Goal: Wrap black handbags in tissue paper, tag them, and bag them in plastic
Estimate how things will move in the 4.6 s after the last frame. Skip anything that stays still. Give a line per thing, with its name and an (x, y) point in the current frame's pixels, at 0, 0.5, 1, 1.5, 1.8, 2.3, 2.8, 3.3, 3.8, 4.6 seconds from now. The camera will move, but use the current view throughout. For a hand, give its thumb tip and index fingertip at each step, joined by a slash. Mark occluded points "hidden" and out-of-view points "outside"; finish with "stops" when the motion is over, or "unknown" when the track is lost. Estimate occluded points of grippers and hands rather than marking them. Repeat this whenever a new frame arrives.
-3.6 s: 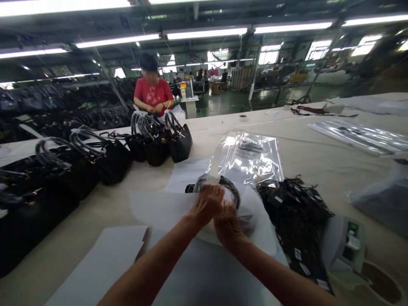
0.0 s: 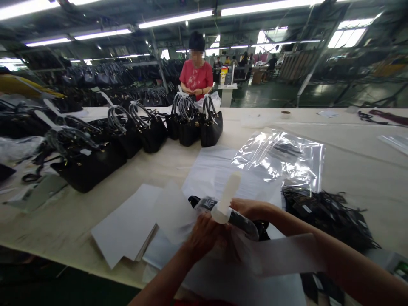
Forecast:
black handbag with gold emblem: (226, 228) (226, 227) (217, 223) (216, 223) (216, 223) (216, 224) (222, 225) (225, 224) (223, 224) (220, 223)
white tissue paper sheet: (220, 242) (217, 243) (231, 233) (234, 234) (236, 235) (239, 236) (218, 236) (210, 226) (205, 222) (206, 226)
left hand: (219, 229)/(224, 222) (218, 227)/(220, 226) (210, 232)/(224, 233) unknown
right hand: (226, 233)/(222, 227) (229, 232)/(228, 229) (346, 256)/(343, 253) unknown

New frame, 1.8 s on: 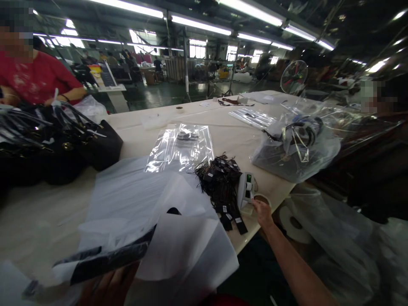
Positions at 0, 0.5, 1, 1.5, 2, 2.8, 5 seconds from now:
black handbag with gold emblem: (127, 258) (125, 260) (136, 253) (137, 250) (135, 251) (134, 253) hidden
white tissue paper sheet: (155, 248) (158, 246) (135, 270) (120, 269) (112, 270) (116, 273) hidden

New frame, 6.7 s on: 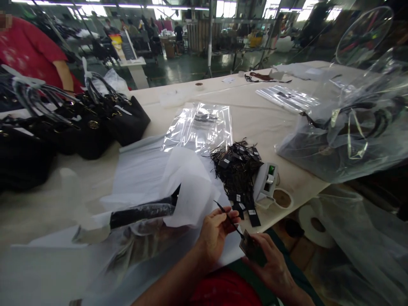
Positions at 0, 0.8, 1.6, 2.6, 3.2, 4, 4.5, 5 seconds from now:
black handbag with gold emblem: (143, 234) (143, 234) (143, 234) (133, 241) (138, 241) (127, 247) (130, 242) (130, 242)
white tissue paper sheet: (163, 229) (163, 229) (163, 229) (126, 264) (130, 266) (124, 259) stops
black hang tag with string: (252, 248) (240, 261) (176, 267) (130, 253) (141, 269) (143, 293) (135, 287) (138, 256)
left hand: (227, 215)/(228, 209) (224, 221)/(224, 223) (90, 264)/(78, 249) (118, 234)/(128, 233) (111, 256)/(116, 262) (111, 283)/(113, 291) (103, 299)/(119, 293) (112, 299)/outside
right hand: (246, 255)/(248, 237) (240, 270)/(239, 247) (169, 256)/(171, 250) (119, 241)/(122, 247) (133, 245)/(135, 245) (123, 276)/(136, 251) outside/(123, 298) (130, 277)/(134, 265)

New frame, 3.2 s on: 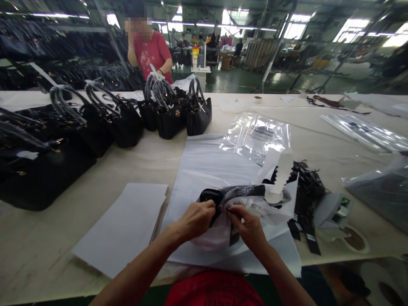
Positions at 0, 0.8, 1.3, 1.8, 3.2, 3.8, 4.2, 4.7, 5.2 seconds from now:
black handbag with gold emblem: (229, 212) (228, 212) (231, 210) (231, 210) (231, 210) (231, 210) (230, 209) (227, 203) (236, 205)
white tissue paper sheet: (233, 228) (249, 219) (249, 219) (249, 219) (249, 219) (244, 222) (242, 221) (240, 219) (251, 223)
black hang tag with string: (234, 235) (243, 254) (235, 246) (233, 224) (216, 262) (242, 248) (232, 249) (232, 249) (220, 231)
left hand: (209, 215)/(212, 221) (219, 234)/(217, 241) (218, 242)/(226, 244) (223, 246)/(218, 248) (205, 289)/(213, 289) (211, 250)/(214, 244) (208, 226)/(205, 215) (186, 202)/(183, 206) (278, 194)/(262, 190)
right hand: (230, 214)/(228, 214) (231, 232)/(230, 219) (238, 258)/(227, 249) (233, 236)/(229, 229) (231, 219)/(229, 219) (231, 230)/(230, 237) (226, 230)/(223, 234) (229, 232)/(225, 225) (233, 241)/(227, 233)

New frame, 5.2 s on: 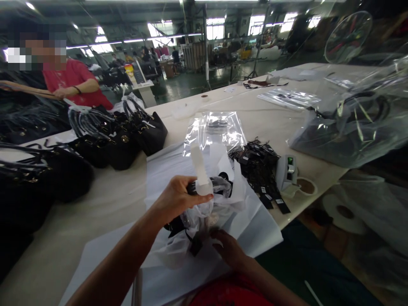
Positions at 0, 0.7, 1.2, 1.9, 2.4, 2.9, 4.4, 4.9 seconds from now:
black handbag with gold emblem: (199, 212) (194, 199) (194, 199) (200, 204) (196, 201) stops
white tissue paper sheet: (207, 228) (204, 203) (194, 187) (203, 204) (196, 207) (200, 201) (199, 198) (201, 202)
black hang tag with string: (195, 246) (188, 221) hidden hidden hidden hidden hidden hidden
left hand: (210, 194)/(202, 194) (196, 162)/(186, 159) (211, 250)/(212, 257) (200, 209)/(197, 198) (168, 249)/(168, 250) (153, 189)/(153, 196) unknown
right hand: (217, 245)/(210, 239) (215, 226)/(210, 221) (220, 217)/(212, 214) (252, 243)/(252, 242) (213, 187)/(209, 182) (211, 163)/(215, 167) (260, 192)/(255, 194) unknown

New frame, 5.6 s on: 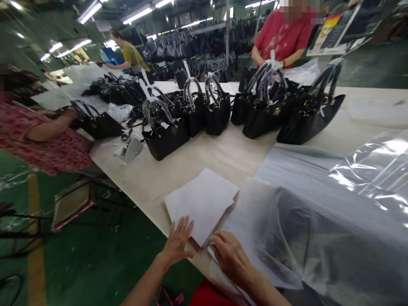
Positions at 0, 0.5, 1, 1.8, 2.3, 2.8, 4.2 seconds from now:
white cardboard sheet: (199, 202) (196, 201) (272, 209) (334, 259) (330, 226) (309, 205) (331, 232)
clear plastic bag: (373, 178) (373, 178) (373, 178) (373, 178) outside (360, 193) (330, 186)
left hand: (189, 256)/(193, 223) (169, 231)/(181, 222) (204, 211)/(219, 208) (328, 251)/(346, 217) (319, 226)/(340, 219) (328, 212)/(344, 206) (303, 184)/(300, 177)
right hand: (213, 243)/(209, 246) (202, 218)/(198, 214) (248, 234)/(245, 219) (310, 273)/(308, 266) (383, 201)/(382, 189) (342, 187)/(337, 189) (358, 201)/(375, 207)

